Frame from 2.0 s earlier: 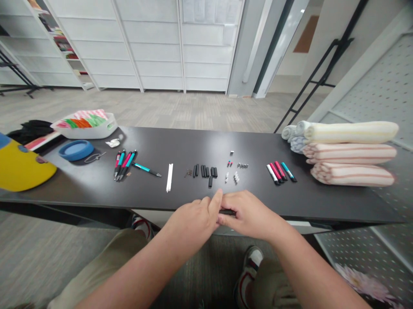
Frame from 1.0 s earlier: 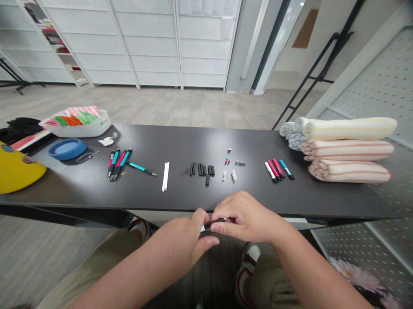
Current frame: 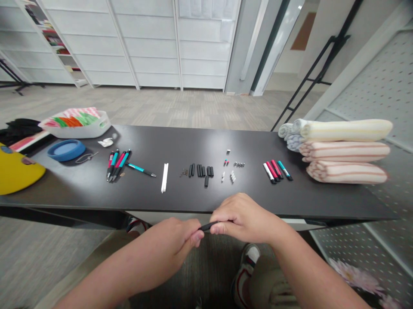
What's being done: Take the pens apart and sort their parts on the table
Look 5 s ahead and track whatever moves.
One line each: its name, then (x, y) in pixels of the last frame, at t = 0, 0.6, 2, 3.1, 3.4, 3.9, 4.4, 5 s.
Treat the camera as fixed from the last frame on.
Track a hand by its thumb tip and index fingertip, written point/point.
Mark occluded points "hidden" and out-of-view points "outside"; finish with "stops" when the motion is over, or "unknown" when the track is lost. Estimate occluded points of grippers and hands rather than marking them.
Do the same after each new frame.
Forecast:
black rubber pen grip: (208, 227) (172, 208) hidden (198, 266) (198, 265) (200, 268) (200, 269) (202, 272)
left hand: (201, 234)/(192, 250) (172, 216)/(162, 232) (197, 276)/(189, 293) unknown
right hand: (211, 232)/(220, 234) (223, 213)/(227, 226) (201, 276)/(213, 279) (203, 277)/(220, 274) (203, 274)/(220, 273) (206, 279)/(224, 277) (208, 282)/(225, 281) (210, 283)/(227, 284)

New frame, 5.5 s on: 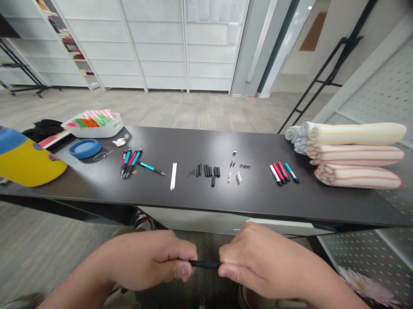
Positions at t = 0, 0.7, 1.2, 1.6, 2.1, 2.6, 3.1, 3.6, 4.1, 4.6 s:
black rubber pen grip: (212, 265) (215, 267) (242, 191) (226, 190) (224, 187) (221, 186) (219, 183) stops
black pen front tube: (196, 264) (196, 265) (172, 194) (180, 187) (175, 184) (177, 185) (177, 185) (178, 186) (196, 197) (220, 189)
silver pen tip cone: hidden hidden (175, 184) (182, 178) (175, 174) (177, 174) (177, 175) (178, 175) (205, 194) (214, 191)
left hand: (191, 275)/(184, 285) (183, 273)/(172, 285) (170, 201)/(174, 215) (182, 195)/(185, 205) (178, 192)/(183, 194) (181, 193)/(185, 195) (182, 195)/(185, 197) (183, 195)/(187, 198) (191, 206)/(199, 196) (206, 195)/(213, 188)
right hand: (220, 275)/(237, 278) (233, 276)/(253, 281) (243, 200)/(235, 200) (233, 193)/(225, 186) (230, 190)/(223, 184) (229, 187)/(223, 186) (223, 191)/(218, 187) (219, 190)/(216, 189) (222, 189)/(221, 192) (227, 186)/(231, 201)

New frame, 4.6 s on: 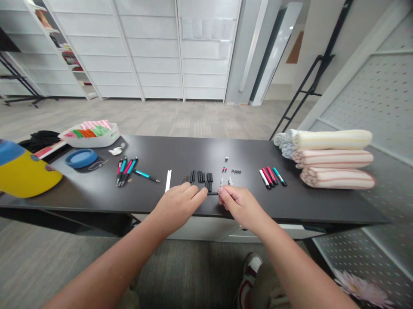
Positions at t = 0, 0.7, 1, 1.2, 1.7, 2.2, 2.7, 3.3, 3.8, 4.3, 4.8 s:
silver pen tip cone: (206, 196) (216, 193) (222, 190) (243, 174) stops
right hand: (218, 191)/(222, 206) (217, 194)/(214, 192) (223, 190)/(223, 188) (243, 177)/(243, 176) (245, 174)/(244, 171) (242, 174)/(240, 171) (217, 196)/(214, 195) (216, 198)/(216, 200) (215, 198)/(214, 198) stops

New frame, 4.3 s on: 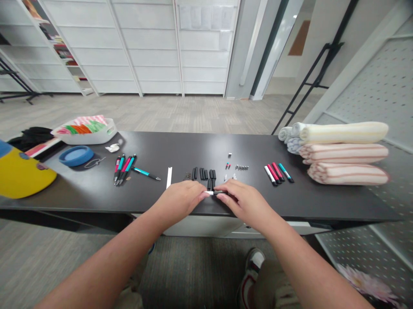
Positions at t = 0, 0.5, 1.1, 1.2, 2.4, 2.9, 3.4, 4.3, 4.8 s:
white pen barrel with black end: (209, 193) (210, 193) (210, 193) (210, 193) hidden hidden hidden hidden (159, 183)
black pen front tube: (219, 192) (219, 192) (220, 194) (221, 192) (226, 185) (213, 182) (196, 172) (190, 174) (190, 174)
white ink refill: hidden hidden hidden hidden (204, 185) (187, 171) (184, 171) (192, 190) (177, 169)
small metal spring: hidden hidden hidden hidden (213, 185) (196, 166) (192, 166) (197, 191) (203, 185)
left hand: (206, 195)/(203, 195) (207, 195)/(203, 196) (207, 195)/(203, 196) (207, 195)/(203, 196) (189, 190)/(196, 186) (177, 179)/(181, 175) (174, 179)/(180, 176) (186, 193)/(187, 193) (168, 179)/(168, 180)
right hand: (219, 196)/(216, 195) (219, 197)/(216, 195) (220, 197)/(216, 195) (219, 197)/(216, 192) (226, 188)/(224, 186) (215, 186)/(212, 183) (200, 176)/(199, 179) (199, 191)/(197, 192) (207, 189)/(203, 188)

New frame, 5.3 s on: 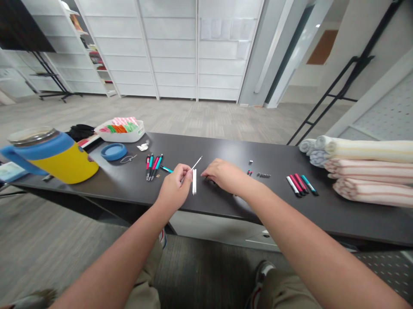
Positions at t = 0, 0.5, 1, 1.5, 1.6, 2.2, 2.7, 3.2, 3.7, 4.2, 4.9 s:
white pen barrel with black end: hidden hidden hidden hidden hidden (177, 180) (186, 179) (226, 194) (227, 184) (221, 180) (223, 182)
white ink refill: (196, 163) (196, 163) (196, 163) (224, 191) (225, 190) (200, 175) (202, 179) stops
small white pen clicker part: hidden hidden hidden hidden hidden hidden hidden hidden hidden (230, 193) (240, 194)
left hand: (192, 172)/(192, 174) (191, 172)/(191, 174) (191, 172)/(192, 174) (214, 194)/(215, 193) (210, 191)/(212, 190) (185, 176)/(185, 176) (187, 179)/(190, 182) (229, 198)/(231, 191) (232, 190)/(227, 188) (226, 179)/(218, 180) (233, 189)/(230, 185)
right hand: (208, 176)/(202, 180) (207, 176)/(204, 183) (213, 171)/(209, 175) (233, 192)/(229, 191) (238, 191)/(235, 191) (203, 189)/(202, 192) (217, 194)/(213, 192) (236, 201)/(234, 197) (230, 196)/(231, 199) (232, 196)/(232, 198) (236, 196)/(234, 199)

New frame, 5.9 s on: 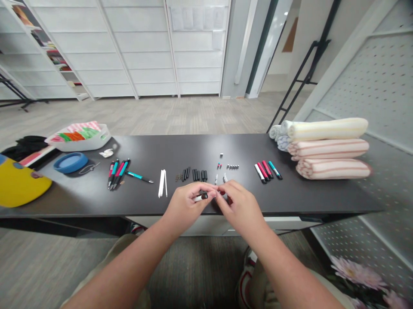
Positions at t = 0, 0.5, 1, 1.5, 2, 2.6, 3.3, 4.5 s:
white pen barrel with black end: (201, 197) (208, 197) (210, 189) (210, 186) (212, 183) (212, 192) (245, 169) (247, 171)
small white pen clicker part: (216, 192) (229, 186) (229, 191) (229, 186) (227, 183) stops
left hand: (214, 194)/(216, 193) (209, 195)/(216, 193) (213, 189)/(216, 188) (214, 187)/(214, 186) (215, 183)/(215, 183) (207, 190)/(210, 188) (189, 190)/(191, 181) (143, 181)/(150, 178)
right hand: (218, 193)/(215, 194) (231, 189)/(230, 189) (232, 189)/(233, 189) (231, 187)/(230, 189) (230, 184)/(229, 187) (218, 197)/(217, 188) (251, 177)/(252, 178) (242, 179)/(243, 179)

